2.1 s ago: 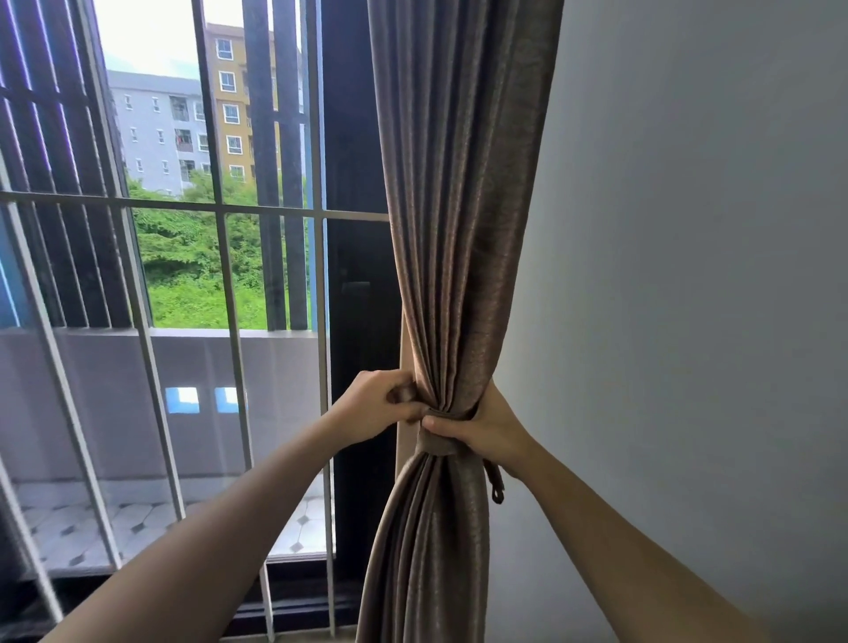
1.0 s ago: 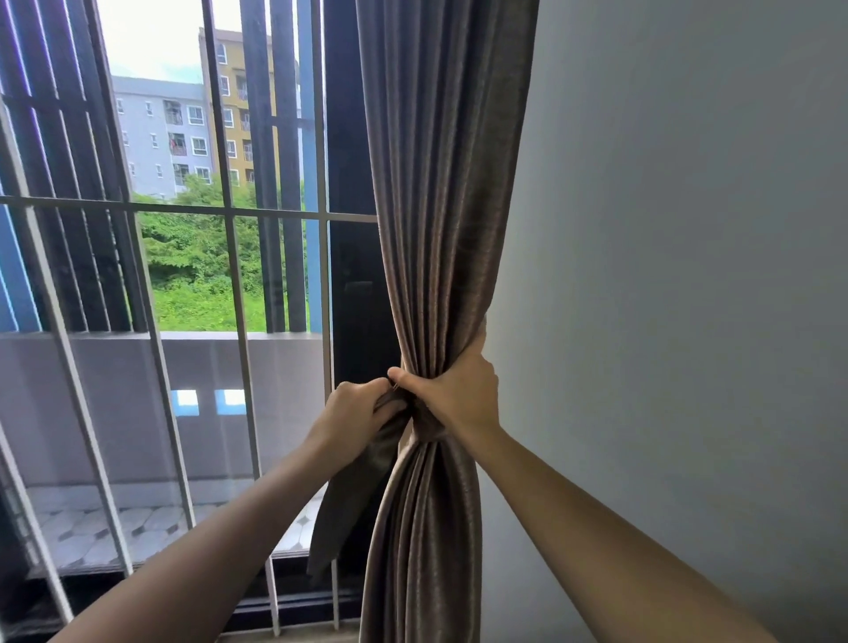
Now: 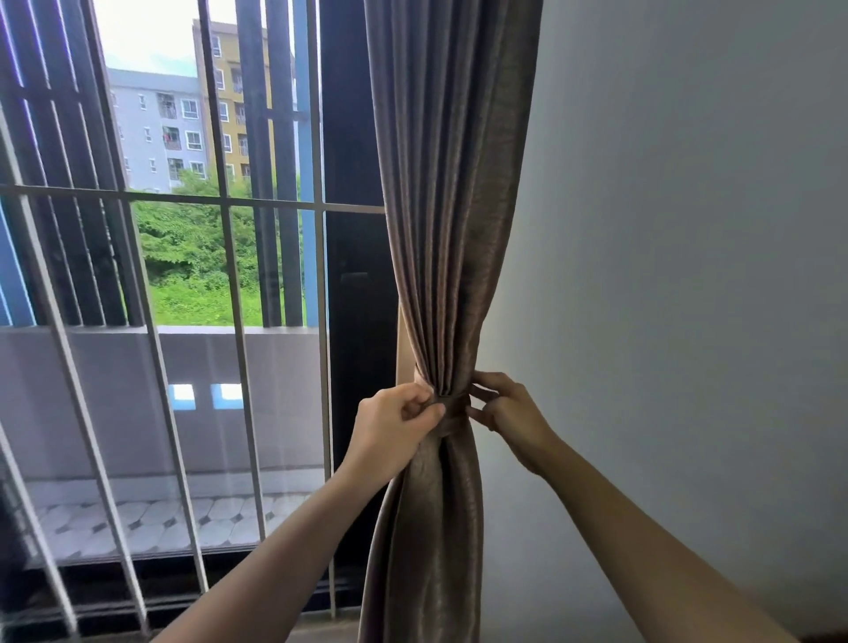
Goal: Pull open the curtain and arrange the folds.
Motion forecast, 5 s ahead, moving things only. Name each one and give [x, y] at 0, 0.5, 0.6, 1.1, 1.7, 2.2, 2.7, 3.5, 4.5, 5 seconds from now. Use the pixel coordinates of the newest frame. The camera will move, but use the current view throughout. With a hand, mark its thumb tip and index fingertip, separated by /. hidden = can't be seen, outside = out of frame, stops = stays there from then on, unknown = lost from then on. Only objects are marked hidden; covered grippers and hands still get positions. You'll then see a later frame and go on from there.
brown pleated curtain: [443, 305] [435, 301] [433, 300] [428, 296] [430, 291] [420, 297] [409, 297] [409, 304] [434, 312] [421, 303]
brown fabric curtain tieback: [445, 419] [438, 410] [439, 412] [441, 408] [442, 404] [427, 410] [433, 409] [428, 421] [433, 422] [422, 416]
left hand: [441, 406]/[436, 418] [423, 397]/[430, 392] [428, 396]/[430, 390] [437, 382]/[410, 360] [467, 344]/[416, 329] [438, 344]/[415, 342] [426, 343]/[404, 345] [425, 341]/[405, 342] [421, 461]/[409, 434] [377, 449]/[385, 436]
right hand: [480, 417]/[451, 376] [434, 422]/[453, 393] [425, 426]/[447, 393] [461, 398]/[450, 395] [459, 373]/[480, 384] [442, 376]/[457, 402] [514, 411]/[511, 393] [472, 400]/[469, 383] [454, 458]/[458, 439] [425, 476]/[466, 448]

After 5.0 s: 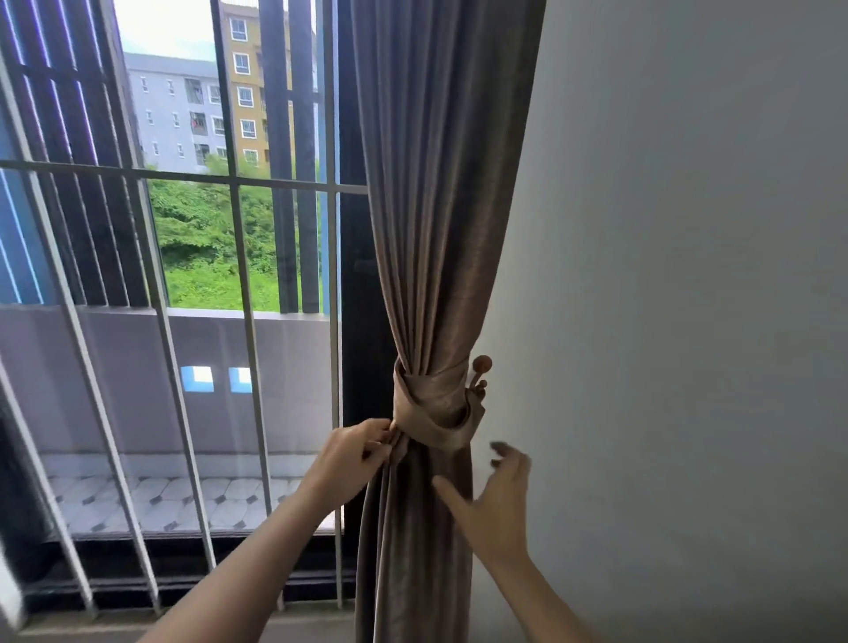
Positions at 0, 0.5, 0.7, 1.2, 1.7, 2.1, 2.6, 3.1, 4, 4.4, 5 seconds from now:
brown pleated curtain: [437, 294] [461, 289] [470, 288] [477, 298] [465, 300] [466, 299] [452, 303] [450, 305] [454, 318] [456, 316] [450, 322]
brown fabric curtain tieback: [435, 414] [452, 413] [461, 416] [463, 433] [457, 434] [456, 435] [442, 423] [449, 415] stops
left hand: [386, 446]/[395, 433] [439, 389]/[441, 361] [455, 387]/[455, 367] [452, 420]/[450, 408] [437, 434]/[433, 415] [429, 431]/[429, 417] [414, 405]/[416, 406] [424, 451]/[418, 443] [422, 466]/[406, 477] [418, 474]/[405, 490] [413, 482]/[408, 475]
right hand: [436, 476]/[480, 450] [478, 399]/[466, 361] [490, 403]/[476, 376] [489, 437]/[457, 408] [474, 447]/[475, 417] [473, 444]/[472, 415] [468, 425]/[456, 399] [452, 455]/[462, 432] [458, 467]/[467, 451] [481, 475]/[476, 471] [449, 469]/[462, 434]

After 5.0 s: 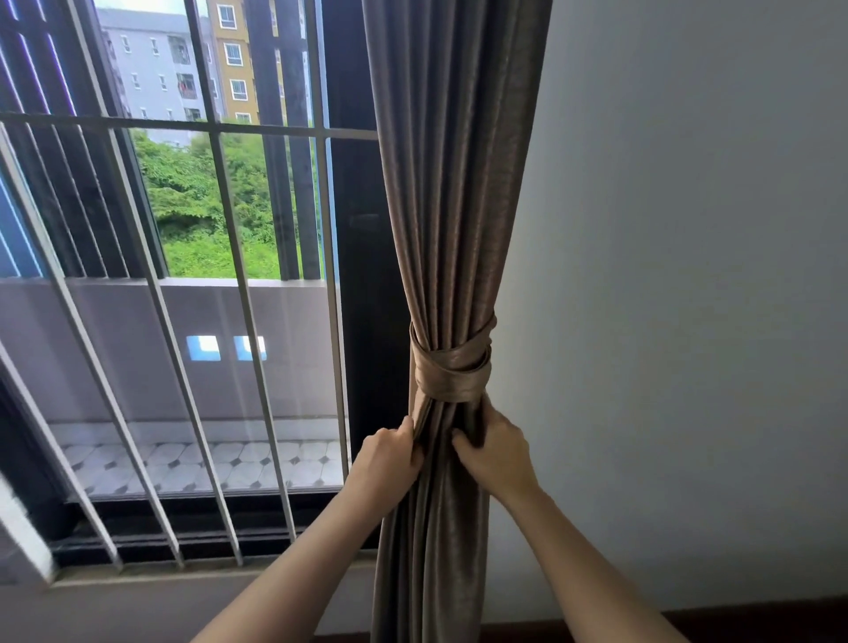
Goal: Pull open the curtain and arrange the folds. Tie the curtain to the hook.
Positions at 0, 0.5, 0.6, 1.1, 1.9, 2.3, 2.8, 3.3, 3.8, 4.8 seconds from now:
left hand: [417, 439]/[412, 433] [413, 444]/[409, 437] [417, 442]/[407, 427] [314, 391]/[300, 359] outside outside outside unknown
right hand: [453, 426]/[466, 391] [468, 439]/[465, 424] [473, 444]/[485, 408] [337, 417]/[358, 358] [31, 346]/[65, 305] outside outside outside outside outside

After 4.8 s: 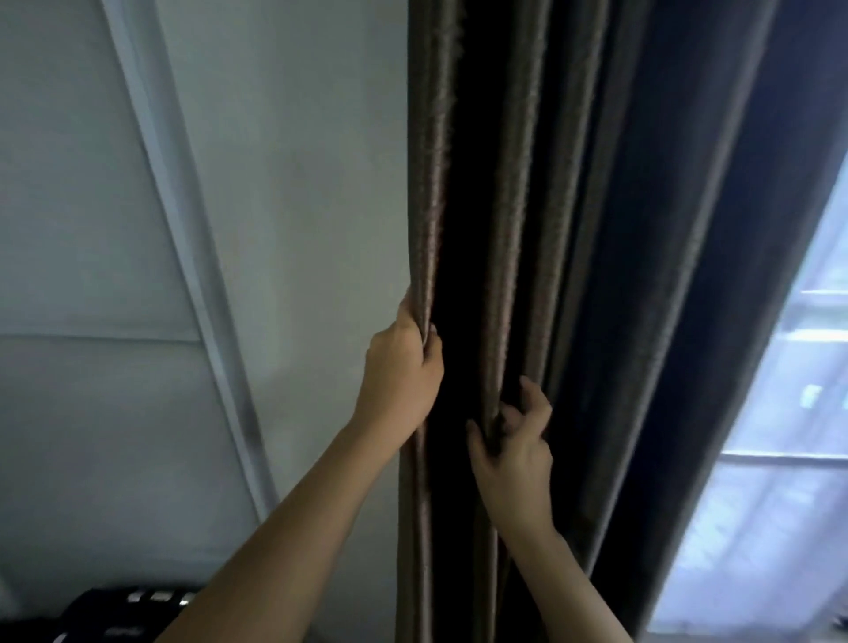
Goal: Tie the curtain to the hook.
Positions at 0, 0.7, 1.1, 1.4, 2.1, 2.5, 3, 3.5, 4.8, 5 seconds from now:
brown pleated curtain: [576, 318] [583, 359] [581, 354] [576, 348] [576, 344] [585, 353] [570, 347] [575, 347] [575, 332] [572, 335]
left hand: [426, 325]/[423, 294] [445, 380]/[459, 357] [499, 407]/[487, 417] [448, 395]/[439, 379] [460, 423]/[455, 433] [500, 433]/[481, 453] [461, 428]/[450, 436] [482, 430]/[474, 441] [503, 422]/[487, 440] [527, 439]/[503, 460]
right hand: [469, 426]/[507, 376] [459, 533]/[466, 471] [449, 544]/[451, 482] [484, 498]/[498, 449] [469, 529]/[468, 460] [457, 553]/[450, 485] [513, 405]/[554, 357] [494, 514]/[488, 488] [518, 513]/[507, 468] [497, 528]/[483, 482]

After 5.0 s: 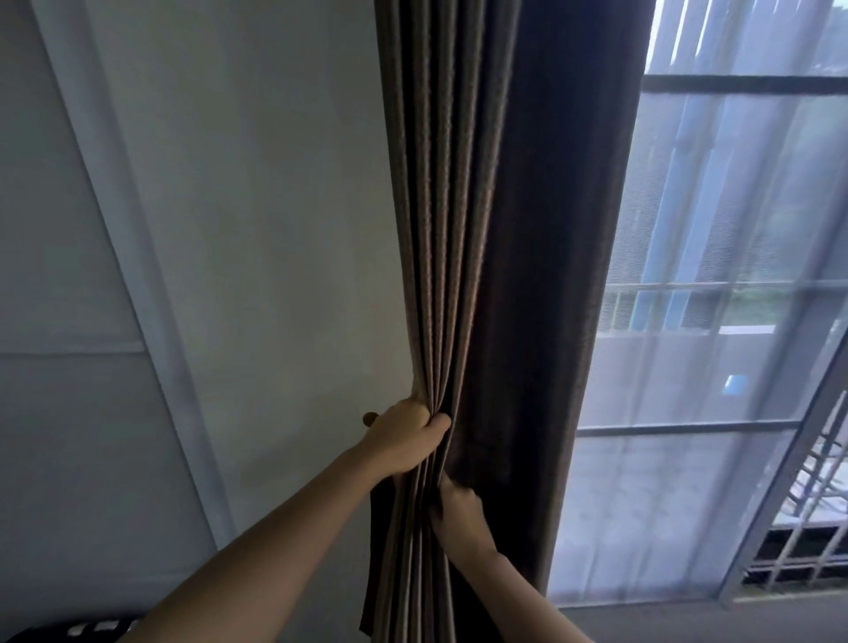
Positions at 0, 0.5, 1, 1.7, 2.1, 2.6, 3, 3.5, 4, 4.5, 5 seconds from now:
brown pleated curtain: [493, 329] [482, 327] [449, 318] [453, 333] [448, 333] [447, 330] [451, 330] [461, 332] [463, 338] [467, 342] [474, 338]
left hand: [447, 415]/[428, 435] [419, 408]/[408, 414] [430, 404]/[421, 424] [472, 417]/[448, 418] [434, 419]/[425, 437] [419, 440]/[420, 441] [420, 425]/[419, 441] [444, 408]/[434, 399] [440, 414]/[423, 407] [447, 408]/[434, 402] [493, 429]/[474, 401]
right hand: [431, 501]/[420, 463] [512, 389]/[536, 346] [461, 482]/[445, 424] [429, 492]/[424, 427] [451, 458]/[458, 425] [461, 436]/[452, 416] [479, 424]/[460, 394] [474, 447]/[448, 455] [492, 434]/[478, 427] [468, 453]/[439, 450] [470, 443]/[443, 435]

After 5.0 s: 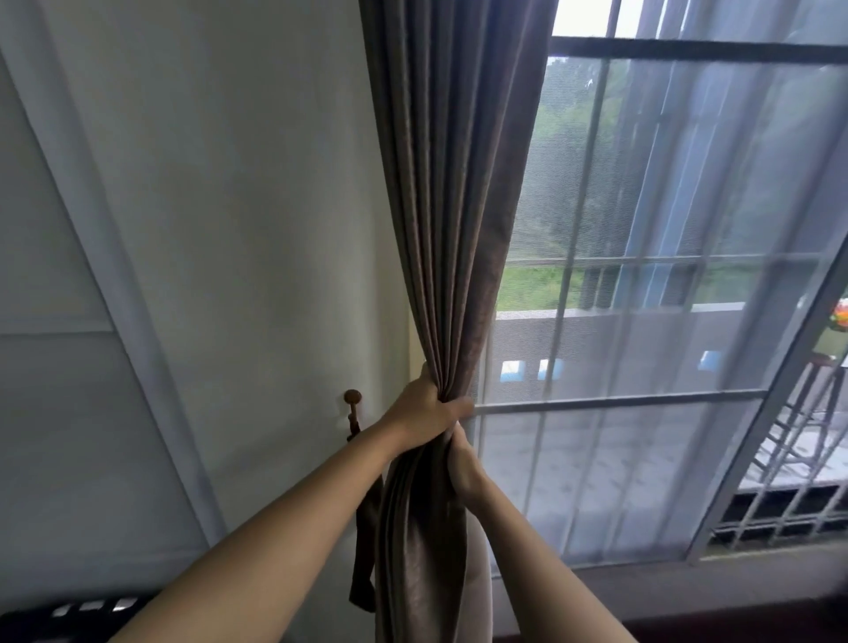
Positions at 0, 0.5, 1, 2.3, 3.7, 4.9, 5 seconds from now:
brown pleated curtain: [453, 312] [451, 311] [451, 315] [270, 330] [429, 305] [452, 309] [452, 312]
brown fabric curtain tieback: [366, 524] [366, 524] [366, 524] [356, 476] [507, 385] [477, 405] [469, 418]
left hand: [471, 400]/[454, 374] [473, 387]/[446, 363] [477, 380]/[444, 360] [296, 361]/[276, 368] [449, 338]/[421, 345] [466, 355]/[451, 359] [467, 354]/[453, 357]
right hand: [450, 415]/[423, 408] [447, 412]/[467, 398] [450, 433]/[440, 421] [358, 450]/[373, 439] [468, 399]/[473, 401] [446, 423]/[438, 435] [445, 421]/[435, 433]

